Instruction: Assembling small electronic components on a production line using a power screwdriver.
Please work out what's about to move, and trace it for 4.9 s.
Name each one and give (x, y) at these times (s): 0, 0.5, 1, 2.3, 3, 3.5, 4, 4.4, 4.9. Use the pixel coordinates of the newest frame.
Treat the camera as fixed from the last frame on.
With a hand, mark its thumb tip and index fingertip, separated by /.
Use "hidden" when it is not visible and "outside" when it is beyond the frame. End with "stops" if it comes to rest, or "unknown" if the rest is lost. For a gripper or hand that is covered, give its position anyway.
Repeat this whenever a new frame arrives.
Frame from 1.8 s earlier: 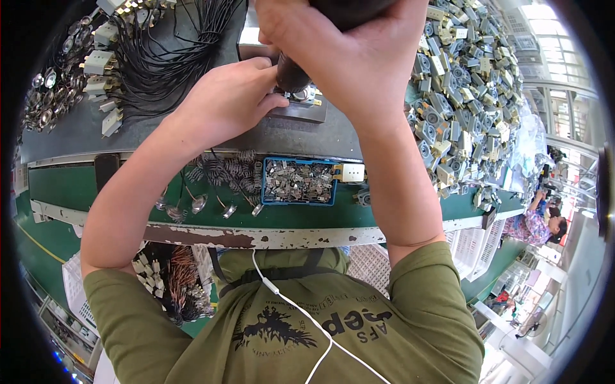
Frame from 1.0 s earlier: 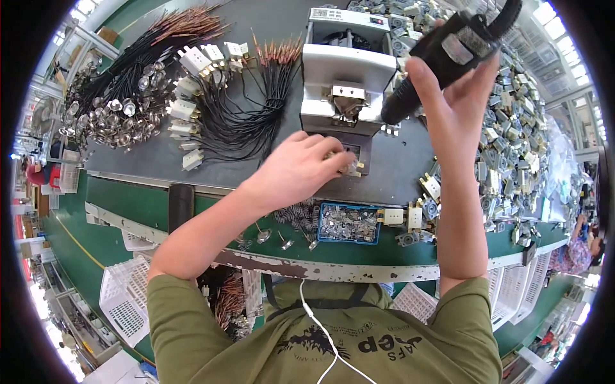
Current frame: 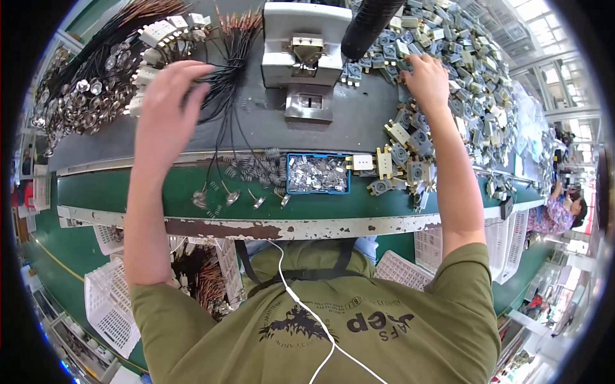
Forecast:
white and gray thermostat housing: (197, 113) (149, 118) stops
white and gray thermostat housing: (407, 69) (414, 70) (353, 102) (310, 100) stops
round metal capsule with black lead: (285, 200) (285, 200) (285, 200) (285, 200) (285, 200) (285, 200) (285, 200) (285, 200) (331, 154)
small coil spring: hidden hidden hidden (223, 81) (230, 88) (226, 91) (218, 82) (212, 76) (284, 91)
left hand: (202, 85)/(205, 68) (244, 110)/(244, 103) (241, 102)/(241, 92) (229, 87)/(232, 75) (237, 91)/(239, 80) (241, 94)/(244, 81) (231, 84)/(228, 72) (221, 78)/(218, 63) (283, 98)/(284, 88)
right hand: (404, 74)/(406, 56) (409, 81)/(415, 56) (358, 116)/(362, 67) (531, 223)/(532, 212) (561, 246)/(572, 232) unknown

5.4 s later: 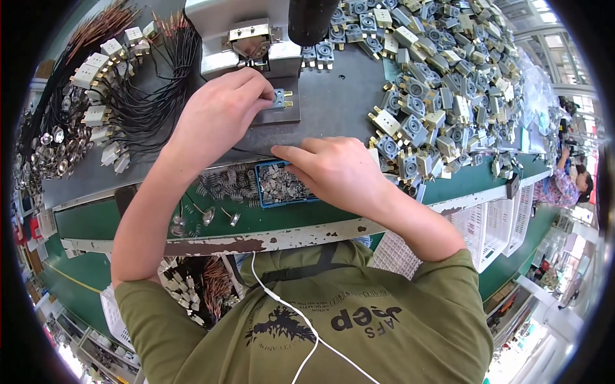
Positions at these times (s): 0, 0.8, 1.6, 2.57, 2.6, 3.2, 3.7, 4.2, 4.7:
round metal capsule with black lead: (303, 161) (311, 131) (289, 133) (291, 130) (292, 130) (290, 132) (291, 127) (295, 107) (288, 117)
left hand: (266, 104)/(262, 97) (237, 153)/(243, 142) (236, 141)/(237, 127) (244, 147)/(243, 140) (243, 145)/(242, 139) (241, 143)/(243, 134) (241, 139)/(243, 131) (247, 145)/(252, 133) (256, 140)/(243, 128)
right hand: (297, 169)/(280, 152) (302, 152)/(291, 117) (296, 123)/(273, 120) (292, 127)/(283, 116) (293, 126)/(283, 116) (295, 126)/(282, 116) (296, 126)/(286, 107) (283, 119)/(267, 106) (290, 134)/(282, 101)

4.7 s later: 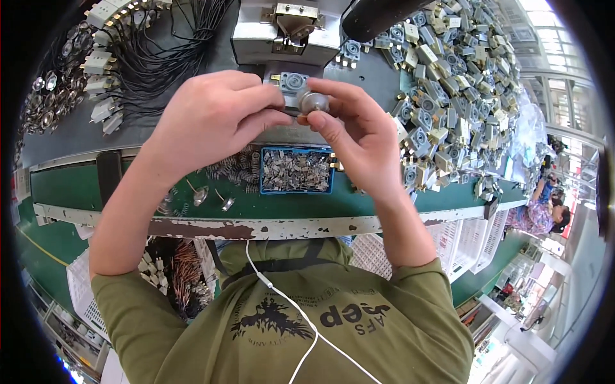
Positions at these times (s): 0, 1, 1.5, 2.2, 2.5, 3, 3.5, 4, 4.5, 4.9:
black power screwdriver: (381, 15) (381, 15) (368, 16) outside outside outside outside (370, 2) (387, 21) (344, 38)
round metal capsule with black lead: (313, 105) (302, 84) (293, 81) stops
left hand: (273, 121)/(263, 106) (275, 102)/(289, 72) (276, 90)/(286, 72) (278, 93)/(285, 74) (279, 94)/(287, 75) (279, 94)/(287, 74) (277, 93)/(287, 73) (276, 95)/(290, 71) (276, 91)/(287, 72) (276, 88)/(286, 69)
right hand: (311, 122)/(308, 87) (380, 89)/(376, 56) outside unknown

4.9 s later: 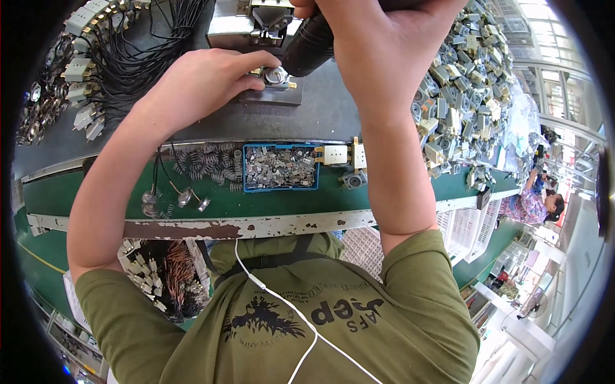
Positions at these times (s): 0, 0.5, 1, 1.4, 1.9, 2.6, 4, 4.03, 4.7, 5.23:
black power screwdriver: (327, 27) (319, 32) (370, 62) (424, 40) outside outside outside outside (269, 30) outside
left hand: (258, 83)/(269, 62) (257, 84)/(269, 66) (269, 131)/(279, 116) (275, 176)/(278, 171) (279, 176)/(286, 169) (280, 176)/(288, 170) (248, 89)/(247, 82) (249, 89)/(248, 82) (255, 84)/(239, 74) (257, 85)/(248, 66)
right hand: outside outside (403, 2)/outside outside unknown

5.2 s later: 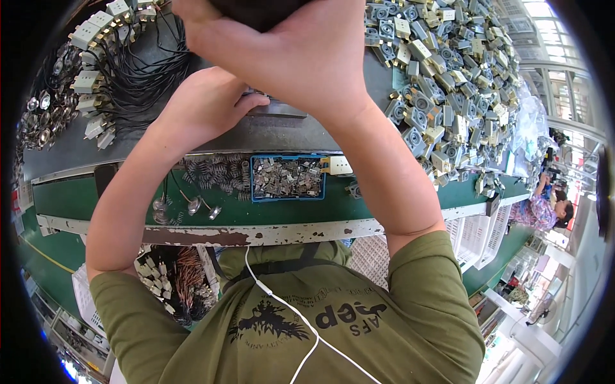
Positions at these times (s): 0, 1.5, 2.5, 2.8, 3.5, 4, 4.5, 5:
black power screwdriver: (258, 13) (352, 13) stops
white and gray thermostat housing: hidden (411, 29) (334, 96) (290, 87) (282, 90) stops
round metal capsule with black lead: (215, 212) (215, 212) (215, 212) (215, 212) (283, 166) (336, 135) (328, 159) (328, 160)
small coil spring: hidden hidden hidden (172, 82) (180, 84) (228, 80) hidden hidden
left hand: (262, 97)/(253, 78) (252, 110)/(275, 84) (191, 91)/(187, 81) (177, 85)/(173, 74) (179, 98)/(177, 86) (222, 88)/(227, 70) (275, 92)/(274, 84) (272, 94)/(275, 84)

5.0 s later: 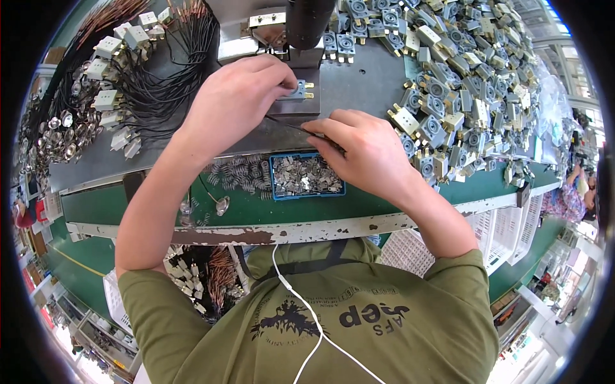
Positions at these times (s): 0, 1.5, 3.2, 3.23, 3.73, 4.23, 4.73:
black power screwdriver: (310, 21) (310, 21) (310, 21) (310, 21) (310, 21) outside outside
round metal capsule with black lead: (344, 154) (337, 120) (303, 134) (300, 139) (291, 89) stops
left hand: (284, 93)/(285, 83) (268, 130)/(275, 119) (280, 148)/(288, 124) (279, 152)/(293, 126) (276, 98)/(285, 81) (278, 97)/(283, 76) (282, 100)/(288, 78)
right hand: (314, 141)/(309, 128) (322, 137)/(319, 115) (333, 115)/(317, 93) (343, 108)/(328, 84) unknown

